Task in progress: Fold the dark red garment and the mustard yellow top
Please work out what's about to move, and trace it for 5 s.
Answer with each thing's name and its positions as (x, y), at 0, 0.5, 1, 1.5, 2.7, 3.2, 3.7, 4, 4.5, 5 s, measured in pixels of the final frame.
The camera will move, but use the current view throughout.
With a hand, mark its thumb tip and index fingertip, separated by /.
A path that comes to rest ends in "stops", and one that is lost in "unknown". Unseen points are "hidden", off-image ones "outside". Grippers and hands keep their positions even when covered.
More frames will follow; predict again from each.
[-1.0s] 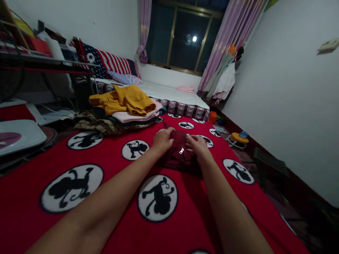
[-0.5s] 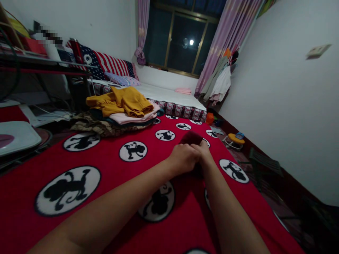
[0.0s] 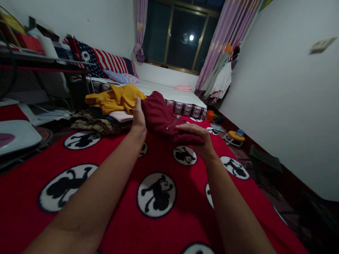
dark red zippered garment: (166, 122) (169, 146) (163, 144) (167, 143) (162, 154) (163, 152) (169, 155) (169, 154) (166, 155) (168, 154)
left hand: (141, 100)/(151, 104) (154, 121)/(156, 120) (152, 123)/(150, 127) (146, 153)/(155, 144) (148, 144)/(148, 134) (156, 151)/(154, 149) (145, 149)/(146, 148) (158, 155)/(161, 148) (146, 145)/(143, 140) (150, 148)/(143, 138)
right hand: (185, 138)/(177, 131) (189, 142)/(182, 140) (178, 144)/(174, 145) (172, 159)/(168, 146) unknown

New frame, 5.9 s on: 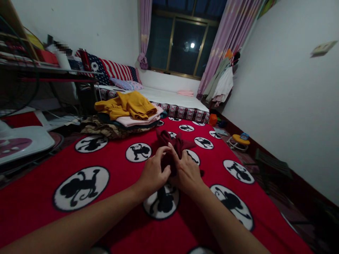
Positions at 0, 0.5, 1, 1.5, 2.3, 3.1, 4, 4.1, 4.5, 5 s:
dark red zippered garment: (175, 147) (189, 143) (197, 125) (198, 128) (200, 128) (194, 127) (199, 129) stops
left hand: (169, 166)/(172, 149) (168, 140)/(167, 131) (170, 149)/(171, 145) stops
right hand: (170, 172)/(170, 144) (194, 150)/(196, 143) (202, 126)/(204, 122) (214, 128)/(214, 127) (184, 127)/(185, 130) (188, 120)/(192, 113) (185, 125)/(188, 122) (186, 128)/(190, 125) (189, 131)/(197, 126) (185, 146)/(191, 141)

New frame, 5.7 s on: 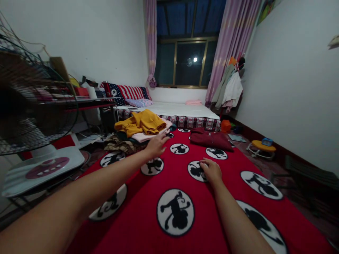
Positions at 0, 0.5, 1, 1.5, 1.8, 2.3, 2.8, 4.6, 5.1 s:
mustard yellow top: (142, 123) (148, 123) (156, 124) (179, 197) (175, 197) (205, 185) (204, 196) (225, 197) (245, 230)
right hand: (201, 163)/(199, 162) (202, 163)/(199, 162) (217, 153)/(209, 154) (180, 166)/(179, 157) (172, 181)/(172, 174) (222, 137)/(230, 130) (200, 157)/(200, 152) outside (304, 206)/(301, 205)

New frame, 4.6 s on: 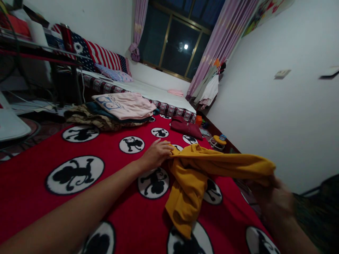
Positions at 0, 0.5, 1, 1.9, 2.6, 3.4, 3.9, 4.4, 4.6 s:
mustard yellow top: (196, 169) (205, 189) (177, 154) (171, 157) (181, 169) (183, 149) (170, 169) stops
left hand: (170, 156)/(172, 158) outside (121, 110)/(119, 96) (125, 138)/(116, 120) (200, 234)/(207, 228) (138, 127)/(137, 121) (151, 146)/(153, 139) (153, 148)/(157, 145) (148, 143)/(153, 142)
right hand: (265, 173)/(260, 166) (237, 174)/(235, 175) (194, 129)/(201, 115) (184, 164)/(181, 158) (166, 156)/(177, 139) unknown

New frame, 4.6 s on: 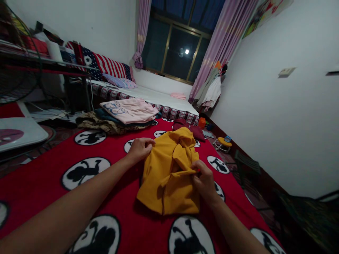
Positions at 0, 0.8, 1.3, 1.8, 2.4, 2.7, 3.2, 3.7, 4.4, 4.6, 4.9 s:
mustard yellow top: (171, 169) (175, 174) (179, 175) (172, 164) (171, 164) (169, 166) (167, 192) (168, 183) (163, 181) (162, 181) (159, 181)
left hand: (151, 144)/(155, 144) (176, 159)/(188, 148) (173, 140)/(176, 141) unknown
right hand: (196, 173)/(192, 169) (191, 176)/(189, 172) (217, 168)/(206, 167) (206, 170)/(200, 165) (198, 200)/(182, 184) (221, 185)/(209, 177) (205, 165)/(205, 162) (207, 156)/(209, 154) (196, 152)/(197, 152) (180, 153)/(177, 150) (175, 155)/(173, 151)

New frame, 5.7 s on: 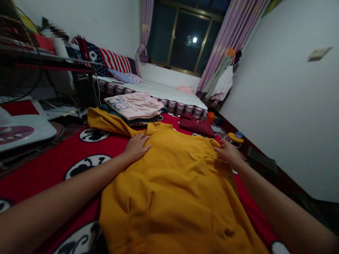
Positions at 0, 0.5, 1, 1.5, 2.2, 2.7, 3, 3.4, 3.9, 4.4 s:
mustard yellow top: (169, 182) (168, 180) (180, 170) (179, 157) (181, 155) (173, 157) (172, 166) (173, 173) (175, 176) (173, 172)
left hand: (150, 145)/(149, 137) (154, 140)/(152, 132) (158, 115)/(159, 109) (143, 179)/(151, 167) (127, 175)/(137, 178) unknown
right hand: (214, 149)/(218, 144) (201, 151)/(205, 150) (218, 121)/(218, 121) (213, 193)/(204, 178) (230, 202)/(221, 181) (252, 194)/(241, 189) (237, 221)/(224, 217) (232, 201)/(227, 181) (256, 193)/(252, 193) (191, 147)/(194, 141)

